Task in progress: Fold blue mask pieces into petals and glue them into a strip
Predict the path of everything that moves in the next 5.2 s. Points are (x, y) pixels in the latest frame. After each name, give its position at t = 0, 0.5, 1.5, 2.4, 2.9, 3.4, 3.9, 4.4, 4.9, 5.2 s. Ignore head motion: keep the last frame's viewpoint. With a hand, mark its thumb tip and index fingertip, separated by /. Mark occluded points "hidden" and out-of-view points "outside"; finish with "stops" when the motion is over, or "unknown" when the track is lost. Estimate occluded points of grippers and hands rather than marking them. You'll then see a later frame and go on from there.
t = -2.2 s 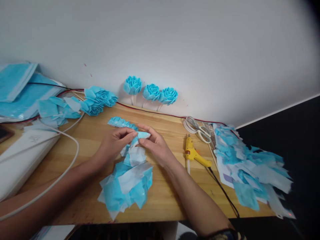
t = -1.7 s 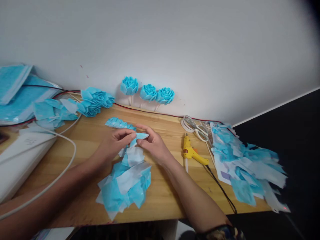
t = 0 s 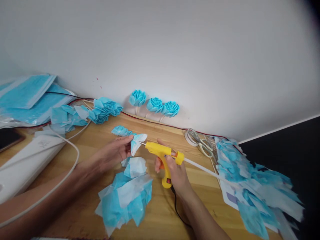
small blue and white mask piece: (137, 142) (139, 144) hidden (142, 147) (143, 148) (144, 149) (142, 151) (143, 145) stops
yellow hot glue gun: (165, 156) (165, 156) (177, 168) (203, 169) stops
right hand: (165, 152)/(157, 140) (163, 153)/(158, 139) (172, 166)/(173, 147) (147, 148)/(146, 131) (143, 151)/(144, 134) (143, 152)/(145, 135) (148, 147)/(148, 135) (140, 154)/(143, 135) (145, 150)/(148, 133) (147, 149)/(147, 133)

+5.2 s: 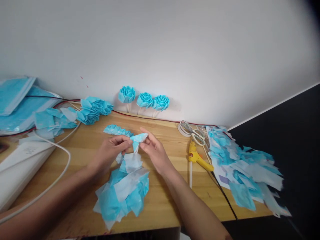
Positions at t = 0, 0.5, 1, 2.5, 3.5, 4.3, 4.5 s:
left hand: (133, 141)/(130, 148) (134, 142)/(132, 147) (134, 141)/(130, 148) (136, 143)/(131, 150) (133, 140)/(130, 147) (134, 140)/(134, 143) (135, 142)/(133, 146)
right hand: (139, 144)/(139, 128) (137, 145)/(137, 131) (137, 145)/(137, 131) (139, 145)/(138, 129) (147, 134)/(147, 125) (136, 147)/(139, 128) (136, 148)/(138, 128)

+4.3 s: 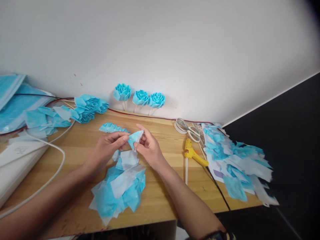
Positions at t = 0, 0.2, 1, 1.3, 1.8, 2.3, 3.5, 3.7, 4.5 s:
small blue and white mask piece: (134, 138) (134, 138) (128, 135) (128, 135) (130, 136) (130, 134) (131, 135) (130, 135) (134, 138)
left hand: (130, 137)/(130, 140) (131, 140)/(129, 143) (127, 133)/(124, 140) (127, 134)/(124, 142) (128, 136)/(125, 142) (129, 137)/(126, 142) (134, 143)/(132, 142) (133, 141)/(130, 143) (135, 144)/(133, 145)
right hand: (132, 144)/(135, 125) (132, 145)/(134, 126) (139, 142)/(134, 129) (138, 141)/(129, 136) (136, 142)/(128, 145) (134, 143)/(130, 142) (134, 140)/(134, 130) (135, 140)/(134, 130) (135, 140)/(135, 127)

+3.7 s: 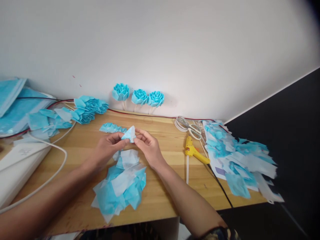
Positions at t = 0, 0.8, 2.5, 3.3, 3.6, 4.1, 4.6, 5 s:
yellow hot glue gun: (191, 150) (191, 150) hidden (158, 148) (158, 150) (186, 144) stops

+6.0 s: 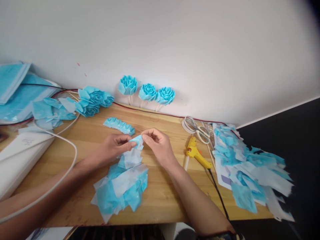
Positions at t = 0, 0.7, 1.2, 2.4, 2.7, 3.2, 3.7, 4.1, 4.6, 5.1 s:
small blue and white mask piece: (138, 141) (134, 136) (132, 134) (134, 135) (134, 134) (135, 135) (134, 135) (135, 137) (136, 140) (135, 142)
left hand: (136, 143)/(132, 150) (133, 137)/(130, 144) (131, 133)/(126, 143) (132, 136)/(125, 146) (133, 138)/(126, 147) (137, 143)/(134, 144) (135, 141)/(132, 144) (136, 142)/(133, 146) stops
right hand: (142, 135)/(141, 136) (141, 142)/(139, 126) (143, 144)/(140, 126) (139, 142)/(137, 143) (140, 140)/(141, 142) (140, 139)/(142, 142) (139, 141)/(141, 135) (139, 140)/(139, 142) (143, 136)/(139, 134) (142, 140)/(139, 138)

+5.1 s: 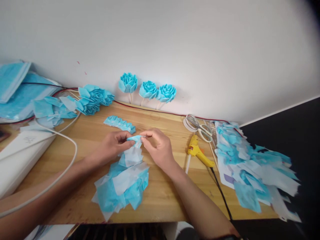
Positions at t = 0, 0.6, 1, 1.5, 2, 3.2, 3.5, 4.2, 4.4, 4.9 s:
small blue and white mask piece: (135, 140) (136, 141) (134, 140) (133, 138) (133, 138) (134, 137) (133, 137) (131, 136) stops
right hand: (142, 138)/(139, 136) (142, 139)/(138, 127) (146, 143)/(136, 128) (146, 142)/(141, 125) (146, 142)/(141, 125) (146, 140)/(145, 124) (146, 141)/(144, 124) (144, 143)/(142, 126) (144, 143)/(141, 126) (142, 144)/(137, 128)

